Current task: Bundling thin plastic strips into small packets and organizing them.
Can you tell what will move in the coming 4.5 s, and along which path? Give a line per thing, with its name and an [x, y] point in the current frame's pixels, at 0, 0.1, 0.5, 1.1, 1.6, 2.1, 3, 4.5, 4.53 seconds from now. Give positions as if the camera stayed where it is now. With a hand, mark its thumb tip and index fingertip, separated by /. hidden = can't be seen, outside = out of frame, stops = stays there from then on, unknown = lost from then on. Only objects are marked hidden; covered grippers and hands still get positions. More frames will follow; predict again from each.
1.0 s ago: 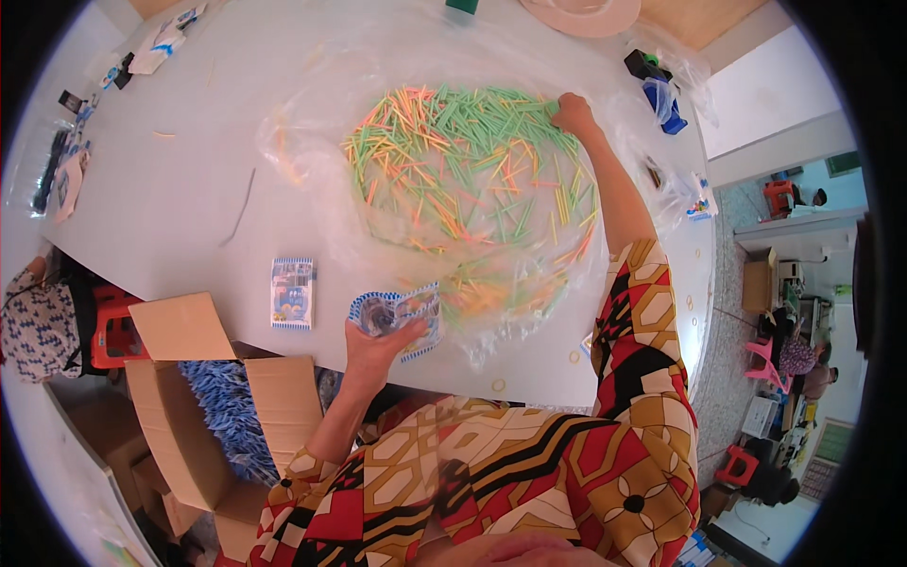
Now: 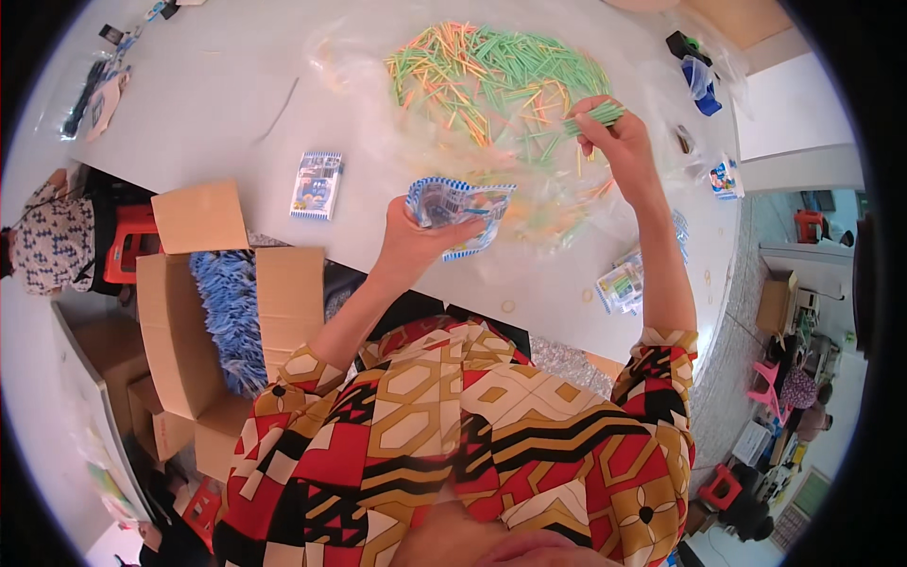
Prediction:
stack of empty blue-and-white packets: [434, 203] [436, 205] [453, 214] [451, 218] [438, 206] [456, 207] [462, 219] [450, 225] [454, 226]
blue-and-white striped packet: [479, 217] [482, 220] [486, 243] [481, 242] [485, 223] [600, 241] [618, 282] stops
bundle of thin green plastic strips: [595, 118] [597, 134] [547, 212] [511, 202] [494, 187] [593, 244] hidden hidden hidden
left hand: [476, 227]/[471, 203] [478, 230]/[475, 207] [494, 244]/[488, 218] [493, 247]/[491, 226] [485, 233]/[481, 206] [473, 208]/[488, 210] [490, 235]/[491, 232] [483, 245]/[480, 234] [482, 248]/[480, 236]
right hand: [579, 120]/[576, 120] [579, 136]/[571, 134] [533, 221]/[526, 213] [516, 220]/[500, 199] [532, 210]/[516, 165] [629, 238]/[621, 230] [543, 243]/[551, 208] [504, 253]/[500, 245] [506, 251]/[501, 243]

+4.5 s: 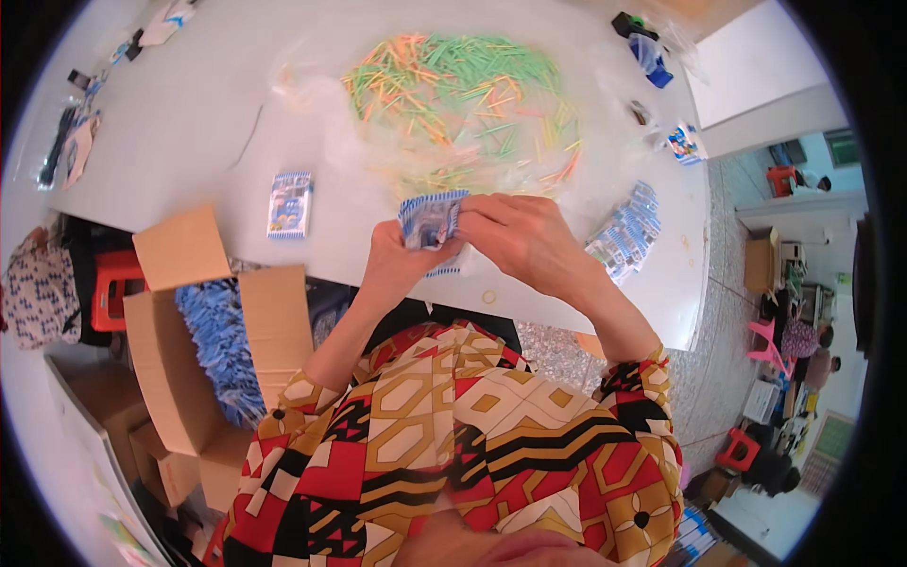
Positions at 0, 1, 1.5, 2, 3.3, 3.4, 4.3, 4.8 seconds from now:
stack of empty blue-and-white packets: [427, 221] [413, 190] [369, 193] [367, 191] [412, 197] [425, 195] [441, 189] [436, 187]
blue-and-white striped packet: [446, 237] [444, 207] [406, 202] [406, 199] [448, 208] [457, 207] [466, 204] [459, 201]
bundle of thin green and yellow plastic strips: hidden hidden hidden [529, 62] [536, 113] [539, 128] [474, 177] [475, 179]
left hand: [456, 240]/[453, 230] [447, 214]/[438, 187] [411, 204]/[399, 184] [412, 201]/[401, 180] [448, 219]/[439, 196] [456, 216]/[450, 199] [468, 213]/[463, 195] [459, 207]/[456, 195]
right hand: [479, 238]/[473, 229] [523, 120]/[515, 107] [540, 69]/[547, 64] [532, 71]/[539, 65] [516, 118]/[509, 120] [513, 138]/[503, 139] [493, 168]/[483, 159] [533, 140]/[517, 123]

